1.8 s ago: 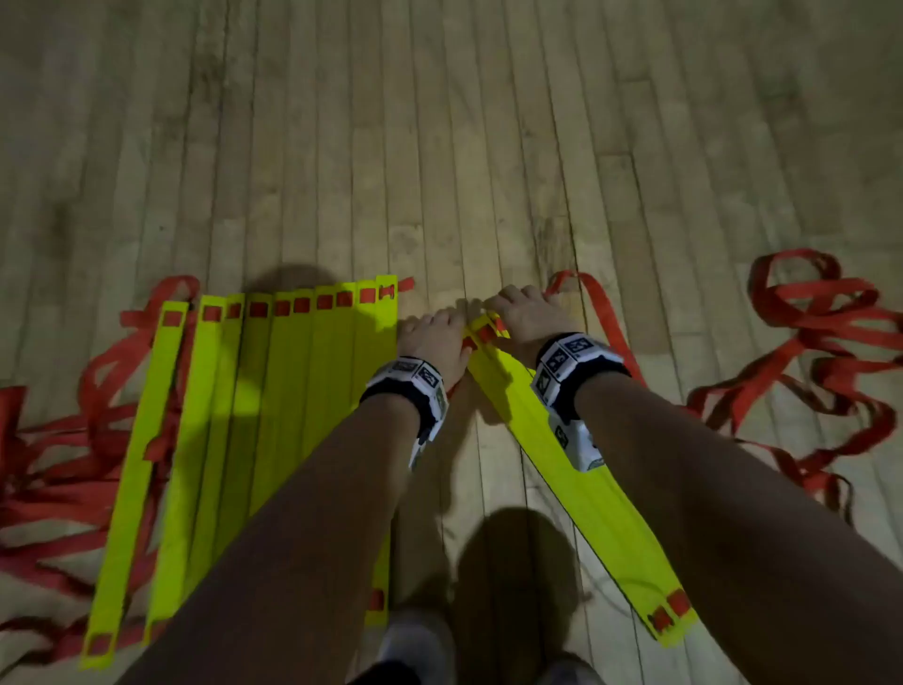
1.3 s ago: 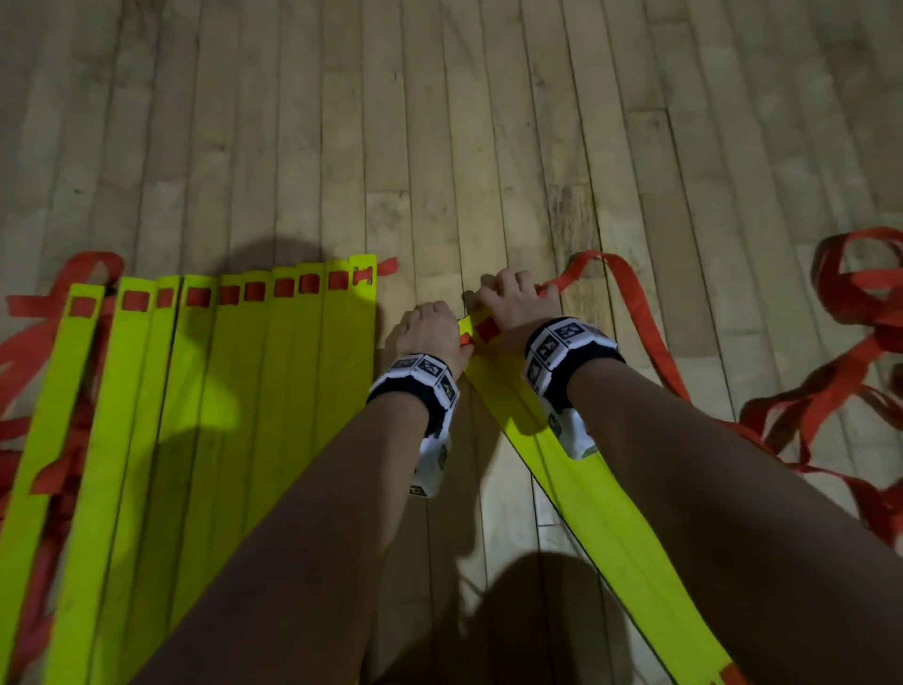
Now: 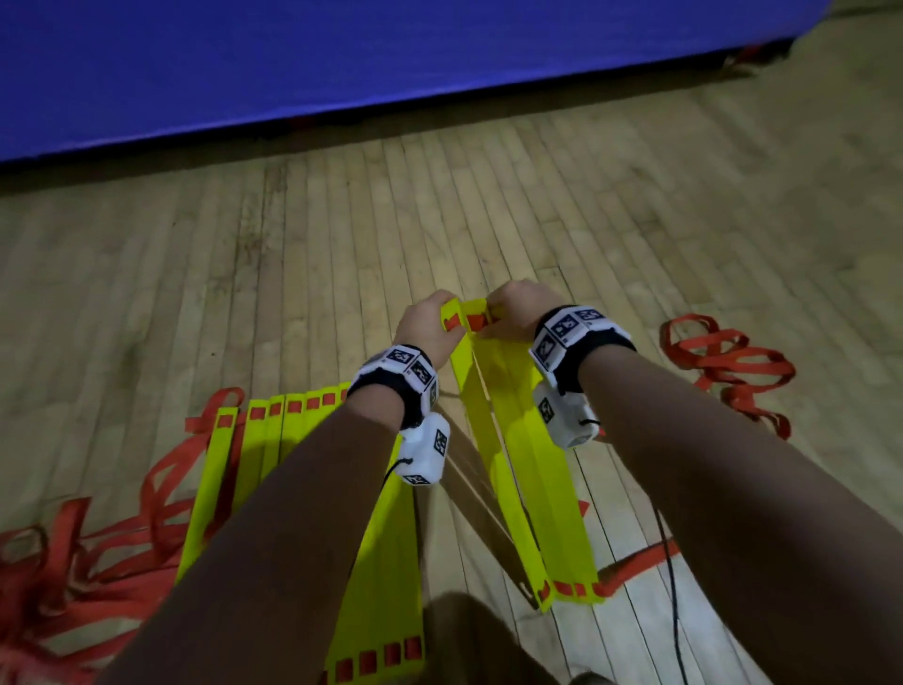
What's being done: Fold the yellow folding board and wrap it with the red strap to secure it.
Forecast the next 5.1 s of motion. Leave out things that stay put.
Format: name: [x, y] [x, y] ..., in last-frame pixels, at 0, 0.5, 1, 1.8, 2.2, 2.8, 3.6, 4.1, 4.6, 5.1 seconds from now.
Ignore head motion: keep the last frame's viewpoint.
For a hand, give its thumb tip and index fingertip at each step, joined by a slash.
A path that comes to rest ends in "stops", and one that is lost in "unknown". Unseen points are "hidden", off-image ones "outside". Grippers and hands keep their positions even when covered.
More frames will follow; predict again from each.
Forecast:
yellow folding slat board: [522, 452] [527, 469] [533, 479] [517, 479] [494, 479] [498, 539] [521, 557] [522, 564] [529, 567] [508, 559]
red strap: [727, 370] [727, 370] [727, 370] [727, 370] [727, 370] [735, 375] [730, 380] [740, 381] [739, 384] [736, 392]
left hand: [462, 322]/[454, 296] [469, 346]/[472, 304] [507, 354]/[491, 334] [484, 351]/[479, 301] [481, 348]/[464, 316] [493, 417]/[471, 373] [515, 464]/[518, 438] [504, 452]/[515, 443] [531, 464]/[535, 431] [505, 443]/[491, 417]
right hand: [479, 331]/[498, 322] [480, 328]/[495, 311] [486, 336]/[495, 334] [513, 335]/[537, 347] [489, 337]/[519, 350] [489, 399]/[503, 437] [528, 399]/[514, 412] [520, 443]/[495, 424] [533, 436]/[511, 411] [495, 460]/[499, 460]

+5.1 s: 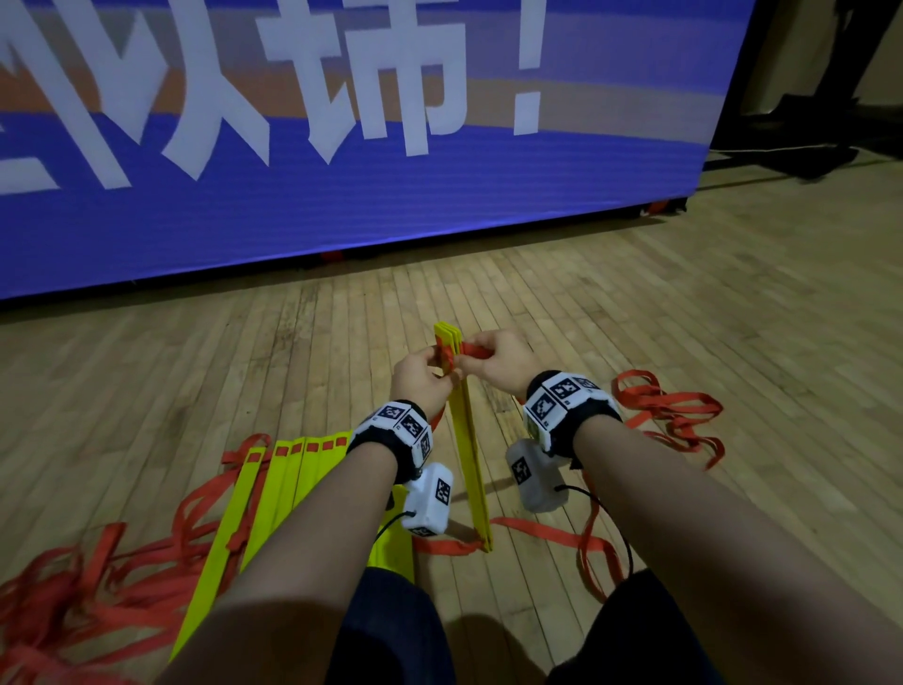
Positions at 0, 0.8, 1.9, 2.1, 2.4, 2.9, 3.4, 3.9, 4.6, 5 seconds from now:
yellow folding slat board: [467, 439] [470, 434] [463, 435] [461, 428] [464, 423] [461, 423] [451, 399] [450, 396] [421, 393] [417, 390]
red strap: [666, 412] [662, 413] [656, 414] [654, 413] [653, 412] [651, 410] [469, 347] [434, 358] [458, 402] [452, 404]
left hand: [462, 365]/[454, 356] [452, 359]/[454, 337] [454, 370]/[450, 357] [454, 360]/[450, 363] [455, 357]/[455, 351] [455, 343]/[458, 343] [425, 304]/[430, 306] [397, 287]/[405, 288] [409, 321]/[397, 309] [411, 319]/[399, 306]
right hand: [453, 360]/[455, 361] [471, 347]/[462, 353] [454, 357]/[456, 357] [462, 359]/[454, 360] [465, 361]/[454, 343] [463, 366]/[453, 358] [458, 345]/[452, 353] [461, 376]/[424, 332] [446, 371]/[434, 394] [438, 375]/[438, 387]

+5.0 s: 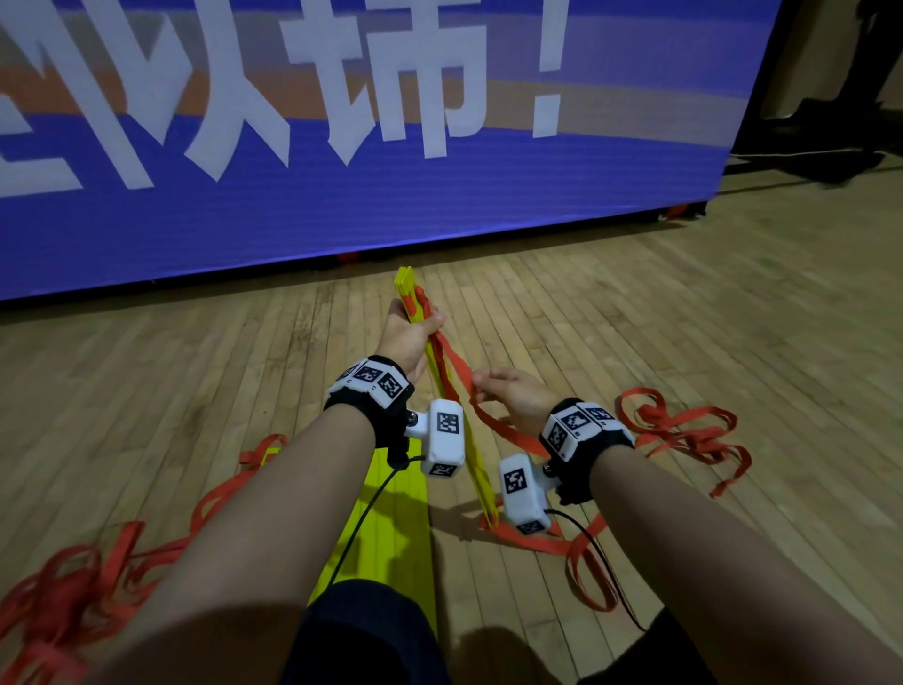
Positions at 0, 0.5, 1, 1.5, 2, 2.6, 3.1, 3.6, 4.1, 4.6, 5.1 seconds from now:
yellow folding slat board: [446, 391] [455, 392] [457, 397] [466, 412] [489, 427] [446, 390] [430, 372] [435, 343] [426, 322] [405, 315] [404, 312]
red strap: [480, 407] [476, 401] [479, 398] [484, 415] [485, 403] [470, 410] [460, 397] [467, 394] [465, 385] [456, 392] [458, 399]
left hand: [441, 319]/[429, 305] [434, 309]/[435, 302] [430, 309]/[434, 298] [426, 308]/[430, 301] [477, 374]/[460, 378] [444, 352]/[435, 348] [424, 339]/[419, 334] [455, 366]/[453, 352] [444, 361]/[431, 346] [432, 358]/[418, 337] [450, 382]/[433, 365]
right hand: [468, 376]/[469, 389] [470, 393]/[465, 409] [470, 397]/[486, 408] [476, 424]/[502, 424] [470, 396]/[492, 400] [478, 429]/[485, 436] [472, 426]/[501, 436] [470, 412]/[477, 417] [484, 409]/[494, 420] [471, 428]/[500, 424] [466, 428]/[475, 432]

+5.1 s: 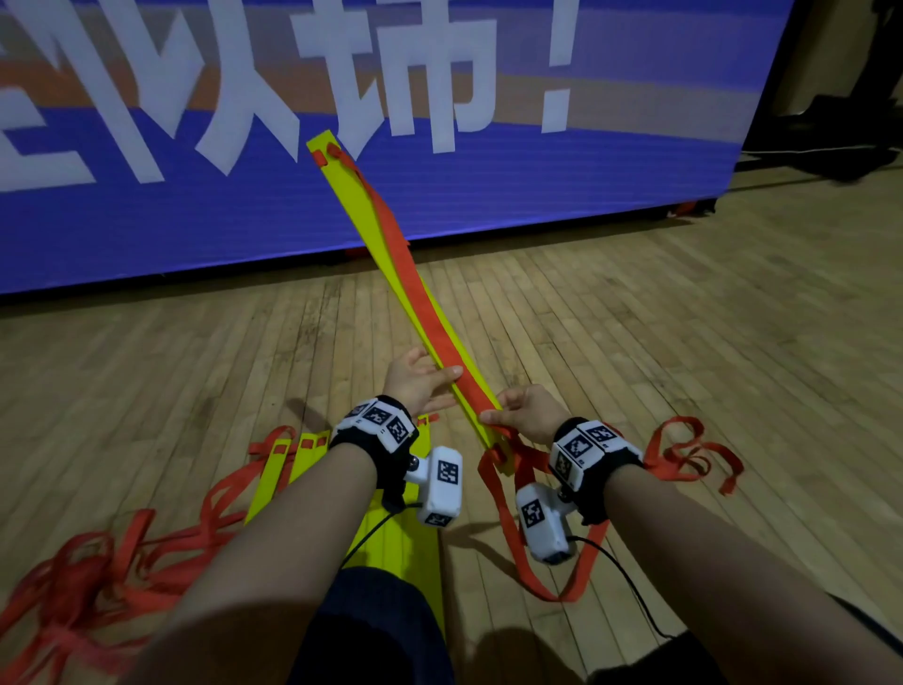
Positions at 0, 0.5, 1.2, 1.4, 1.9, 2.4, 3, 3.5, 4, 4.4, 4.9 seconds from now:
yellow folding slat board: [416, 302] [381, 267] [358, 287] [355, 300] [406, 388] [475, 446] [508, 483] [511, 488] [491, 478] stops
red strap: [468, 388] [463, 391] [463, 385] [471, 378] [525, 380] [557, 379] [530, 376] [534, 383] [508, 368] [506, 368] [514, 369]
left hand: [461, 372]/[444, 355] [439, 356]/[415, 335] [427, 352]/[404, 331] [438, 356]/[407, 331] [471, 372]/[458, 390] [530, 368]/[528, 358] [522, 368]/[512, 349] [517, 375]/[511, 362] [492, 371]/[485, 348] [495, 370]/[493, 345] [494, 367]/[495, 341]
right hand: [476, 418]/[486, 421] [495, 418]/[503, 426] [492, 412]/[494, 414] [502, 398]/[506, 397] [534, 366]/[532, 365] [542, 347]/[537, 348] [516, 344]/[513, 345] [511, 356]/[524, 358] [494, 361]/[499, 358] [501, 354]/[497, 356] [506, 358]/[505, 355]

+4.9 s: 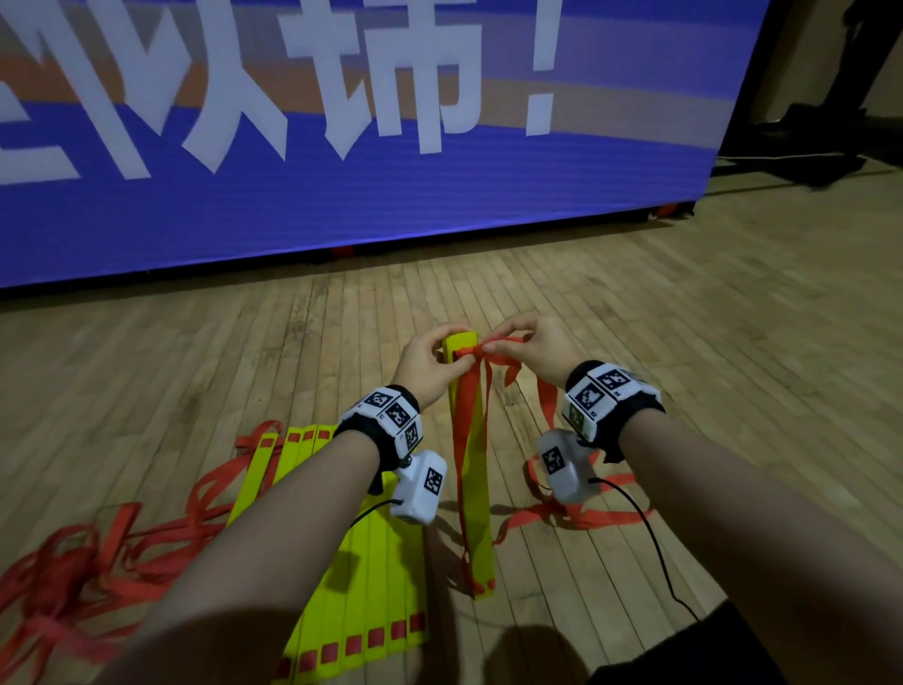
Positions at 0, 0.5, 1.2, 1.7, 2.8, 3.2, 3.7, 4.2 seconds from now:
red strap: [491, 356] [482, 358] [487, 364] [486, 370] [493, 363] [497, 369] [495, 382] [497, 377]
right hand: [483, 345]/[482, 342] [486, 341]/[488, 347] [484, 349]/[494, 349] [473, 367]/[471, 372] [487, 365]/[491, 372] [494, 338]/[477, 355] [484, 370]/[480, 371] [491, 360]/[482, 363]

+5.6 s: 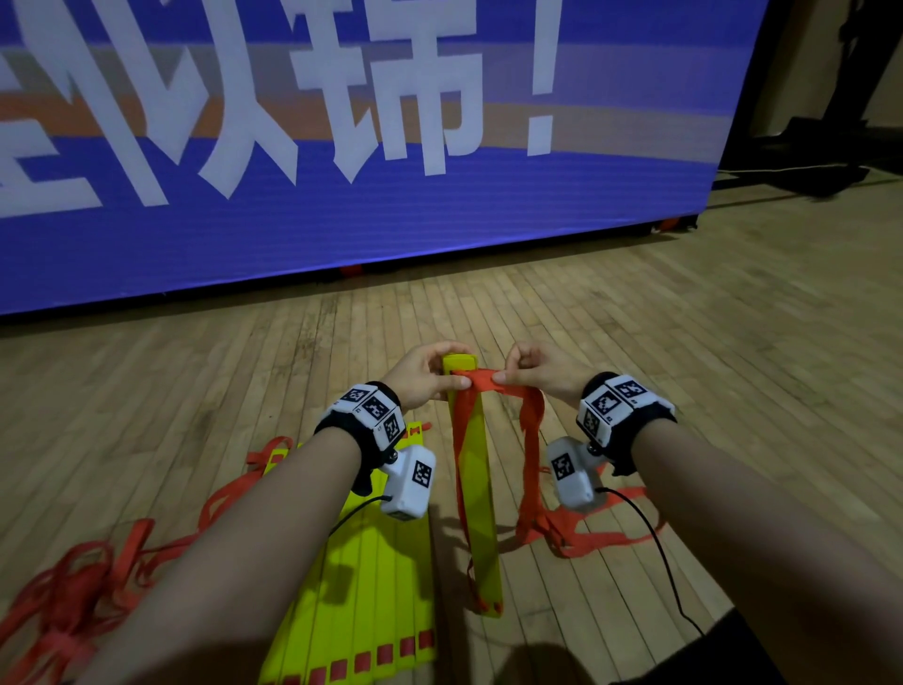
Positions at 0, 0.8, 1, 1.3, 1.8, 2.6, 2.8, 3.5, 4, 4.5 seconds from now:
yellow folding slat board: [476, 482] [484, 489] [489, 496] [493, 497] [497, 497] [493, 482] [492, 480] [497, 480] [495, 477] [498, 468]
red strap: [508, 386] [503, 387] [503, 389] [500, 400] [511, 411] [520, 432] [527, 432] [539, 434] [541, 425] [544, 434]
left hand: [469, 380]/[474, 353] [478, 378]/[472, 356] [477, 383]/[480, 351] [476, 394]/[481, 360] [480, 401]/[484, 362] [480, 381]/[466, 367] [483, 379]/[472, 364] [470, 376]/[468, 366] [464, 371]/[461, 361] [477, 367]/[467, 364]
right hand: [491, 380]/[507, 375] [488, 382]/[493, 385] [493, 384]/[489, 386] [489, 389]/[487, 391] [490, 387]/[490, 389] [487, 390]/[486, 386] [477, 386]/[494, 388] [491, 382]/[512, 388] [507, 394]/[498, 392] [495, 377]/[506, 388]

